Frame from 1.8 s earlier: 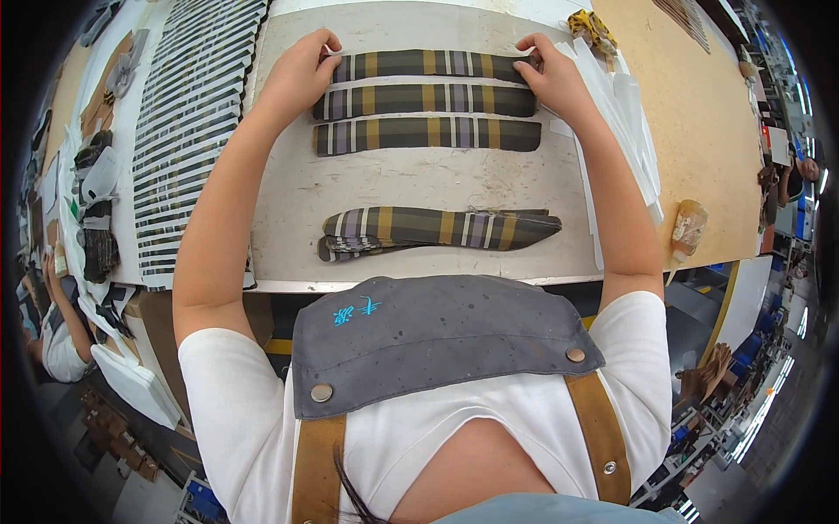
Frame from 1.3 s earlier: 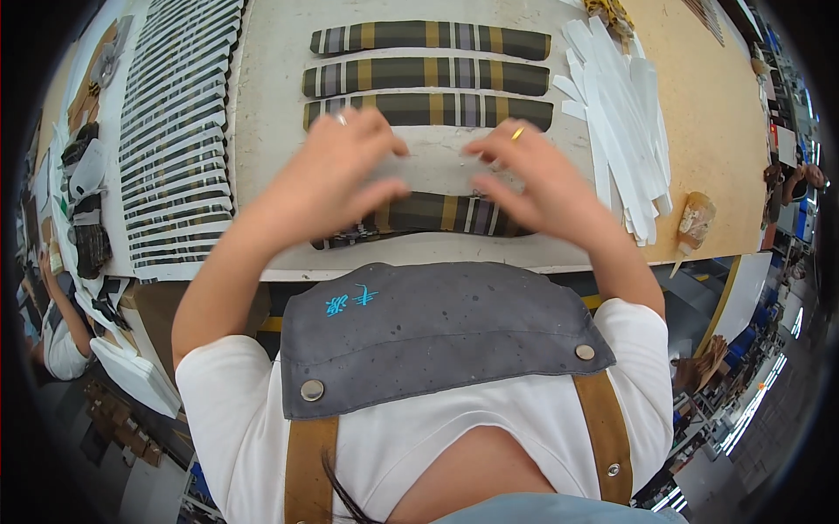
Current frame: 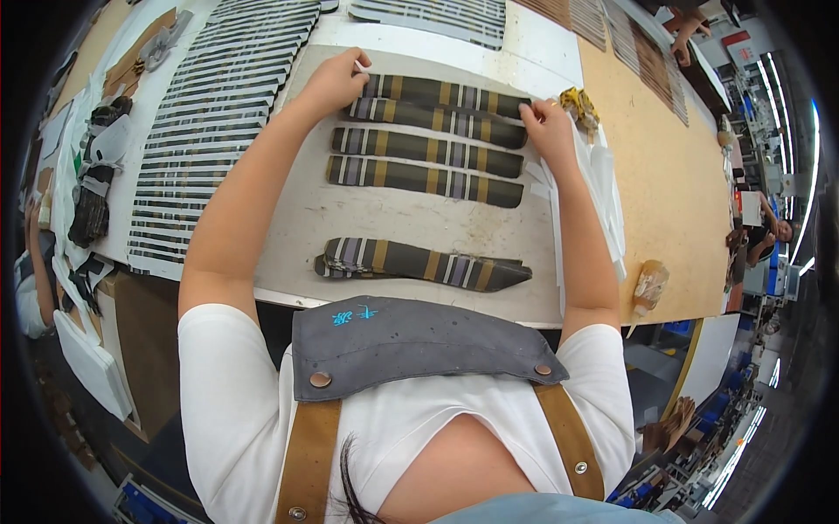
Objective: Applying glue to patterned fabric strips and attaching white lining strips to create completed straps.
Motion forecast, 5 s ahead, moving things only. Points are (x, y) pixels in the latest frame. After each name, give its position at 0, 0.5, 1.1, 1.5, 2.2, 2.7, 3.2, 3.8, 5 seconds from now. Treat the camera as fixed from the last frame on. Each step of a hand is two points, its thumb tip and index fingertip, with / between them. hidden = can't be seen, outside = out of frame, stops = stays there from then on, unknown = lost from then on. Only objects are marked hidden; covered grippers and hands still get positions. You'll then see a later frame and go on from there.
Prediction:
amber glue squeeze bottle: (649, 284) (649, 284) (649, 284) (649, 284) (674, 231) (517, 52) (474, 43) (454, 39) (508, 63)
left hand: (365, 76)/(365, 64) (424, 124)/(423, 89) (390, 117)/(369, 83) (358, 105)/(354, 90) (372, 118)/(370, 99) (375, 121)/(375, 100) (378, 120)/(375, 100) (375, 121)/(375, 98) (371, 118)/(372, 98)
right hand: (520, 110)/(529, 117) (443, 121)/(448, 85) (504, 132)/(518, 105) (662, 222)/(673, 223) (697, 242)/(663, 220) (538, 50)/(514, 51) (473, 43)/(482, 42) (440, 57)/(462, 35) (491, 78)/(517, 58)

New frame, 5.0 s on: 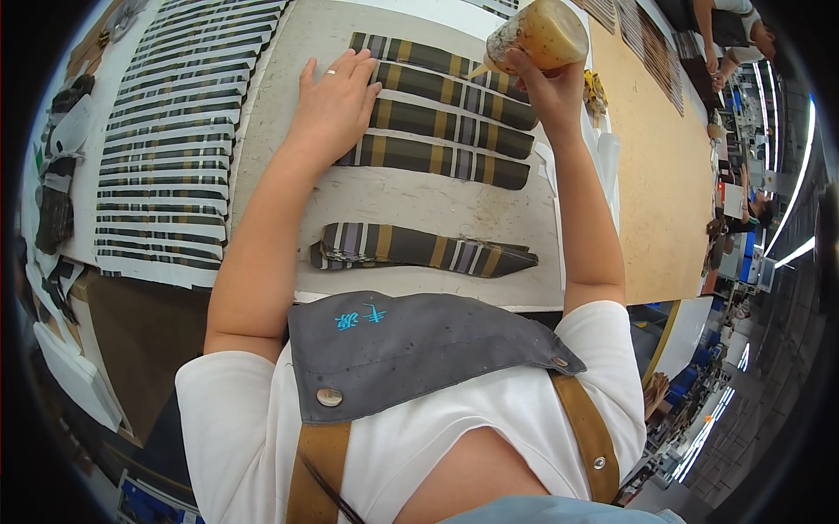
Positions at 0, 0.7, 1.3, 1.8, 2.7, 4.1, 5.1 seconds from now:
amber glue squeeze bottle: (536, 41) (576, 54) outside outside (582, 60) outside (531, 48)
left hand: (369, 84)/(371, 61) (372, 85)/(372, 63) (381, 86)/(378, 60) (381, 85)/(377, 59) (373, 84)/(369, 59) (372, 116)/(365, 86) (369, 112)/(362, 84)
right hand: (511, 52)/(540, 34) (567, 53)/(584, 48) outside (413, 2)/outside (549, 65)/(585, 53) (396, 9)/outside (494, 65)/(538, 36)

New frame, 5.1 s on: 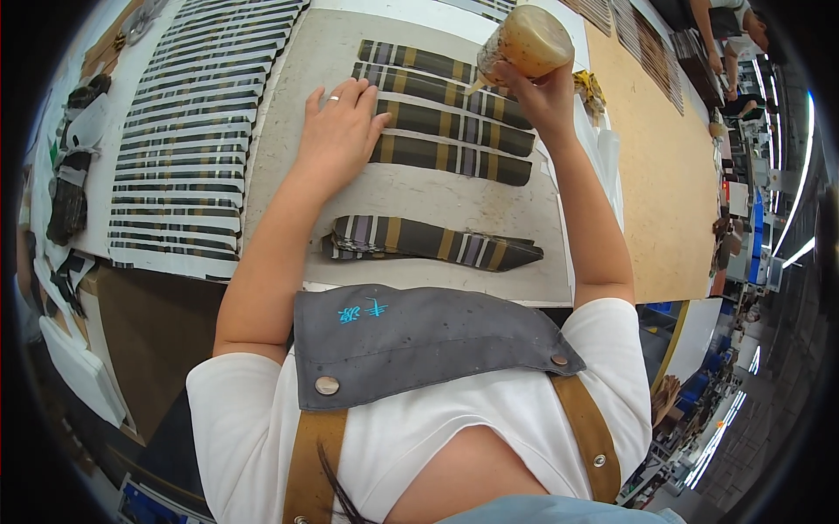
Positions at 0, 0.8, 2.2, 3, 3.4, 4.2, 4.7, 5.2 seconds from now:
amber glue squeeze bottle: (524, 47) (612, 93) (492, 41) (577, 79) (527, 18) (416, 40) (507, 68) (584, 107)
left hand: (377, 114)/(370, 89) (374, 112)/(366, 89) (365, 105)/(368, 91) (367, 107)/(368, 92) (375, 141)/(373, 119) (374, 151)/(371, 127) (369, 147)/(369, 125) (363, 146)/(368, 125)
right hand: (492, 68)/(533, 38) (608, 87)/(616, 85) (462, 62)/(502, 25) (561, 85)/(587, 70) (522, 42)/(511, 13) (390, 77)/(406, 33) (471, 102)/(515, 53) (557, 121)/(593, 98)

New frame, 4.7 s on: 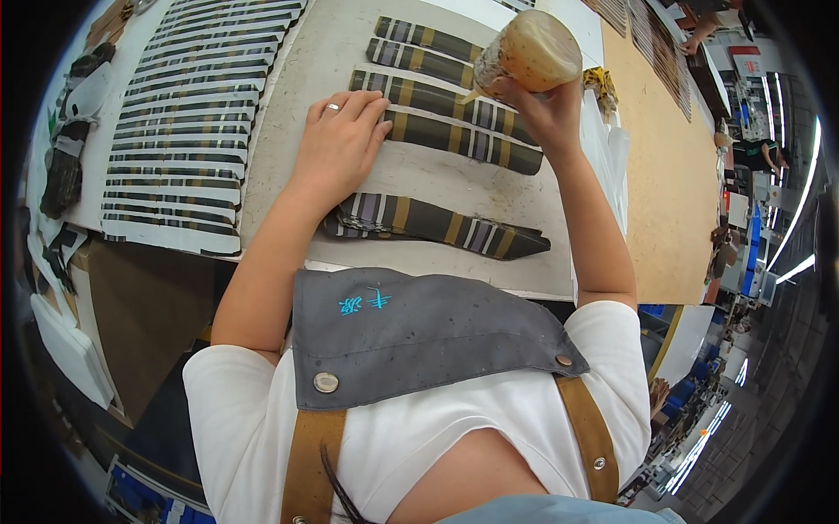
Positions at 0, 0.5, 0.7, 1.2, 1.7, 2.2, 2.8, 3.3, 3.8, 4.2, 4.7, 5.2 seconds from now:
amber glue squeeze bottle: (528, 56) (604, 105) (620, 114) (518, 48) (480, 46) (556, 85) (628, 75) (438, 38) (417, 46) (506, 77) (589, 120) (601, 115)
left hand: (380, 125)/(382, 102) (375, 123)/(381, 102) (374, 123)/(379, 102) (376, 122)/(382, 103) (376, 122)/(382, 103) (374, 120)/(378, 103) (375, 120)/(374, 104) (362, 157)/(367, 142) (358, 157)/(366, 144) (355, 153)/(363, 143) stops
right hand: (490, 86)/(536, 43) (573, 114)/(609, 95) (597, 117)/(623, 104) (516, 55)/(516, 46) (452, 74)/(482, 32) (518, 108)/(560, 73) (653, 82)/(616, 57) (425, 57)/(451, 26) (397, 87)/(417, 37) (472, 113)/(517, 56) (553, 135)/(593, 108) (605, 117)/(593, 103)

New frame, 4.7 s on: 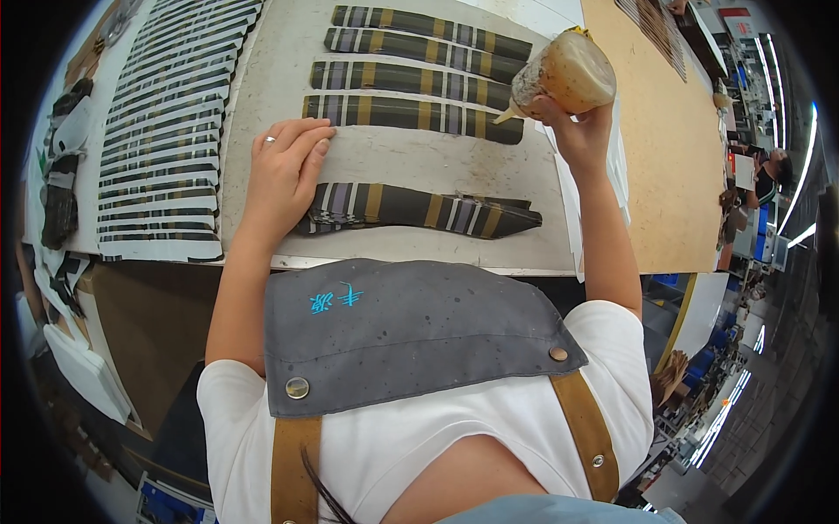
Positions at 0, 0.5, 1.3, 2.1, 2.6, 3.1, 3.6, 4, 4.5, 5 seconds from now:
amber glue squeeze bottle: (564, 77) (576, 71) (422, 47) (546, 85) (678, 115) (642, 238) stops
white lining strip: hidden hidden hidden hidden hidden hidden (572, 193) (576, 190) (621, 208) (589, 184)
left hand: (322, 143)/(327, 134) (319, 145)/(326, 135) (323, 146)/(332, 133) (319, 144)/(326, 135) (283, 121)/(305, 115) (379, 107)/(398, 107) (507, 181)/(521, 168) (539, 203)/(551, 181) (558, 221)/(560, 208) (552, 182)/(569, 159)
right hand: (530, 100)/(571, 67) (583, 73)/(571, 63) (394, 102)/(423, 34) (506, 118)/(550, 71) (703, 122)/(663, 95) (641, 235)/(660, 237) (544, 189)/(553, 188) (558, 185)/(558, 183) (633, 197)/(630, 194) (601, 163)/(598, 161)

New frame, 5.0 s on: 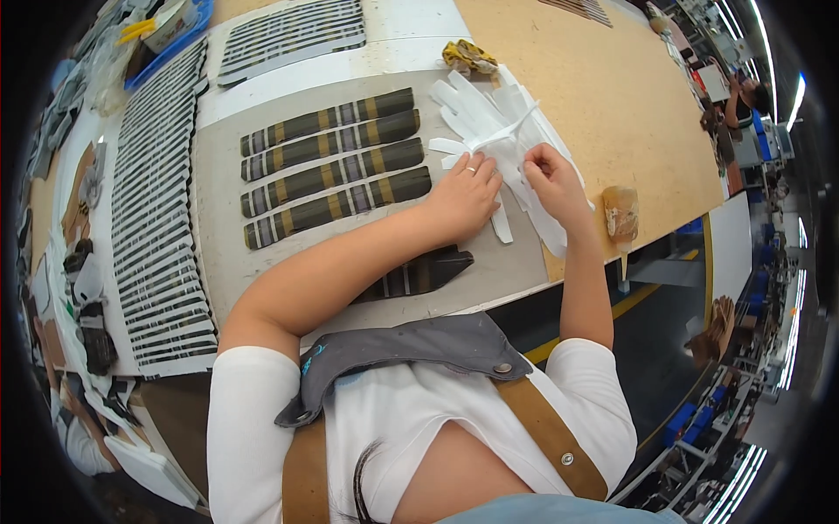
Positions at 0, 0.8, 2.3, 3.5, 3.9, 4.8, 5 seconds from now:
white lining strip: (527, 191) (352, 190) (322, 216) (333, 213) (334, 212) (324, 214) (324, 212)
left hand: (492, 205)/(500, 175) (320, 177)/(344, 173) (261, 236)/(255, 224) (315, 257)/(314, 229) (316, 256)/(315, 228) (277, 266)/(273, 246) (280, 268)/(274, 248)
right hand: (529, 164)/(527, 164) (387, 200)/(388, 183) (347, 206)/(362, 199) (423, 185)/(419, 171) (441, 172)/(437, 160) (332, 251)/(309, 232) (337, 248)/(308, 229)

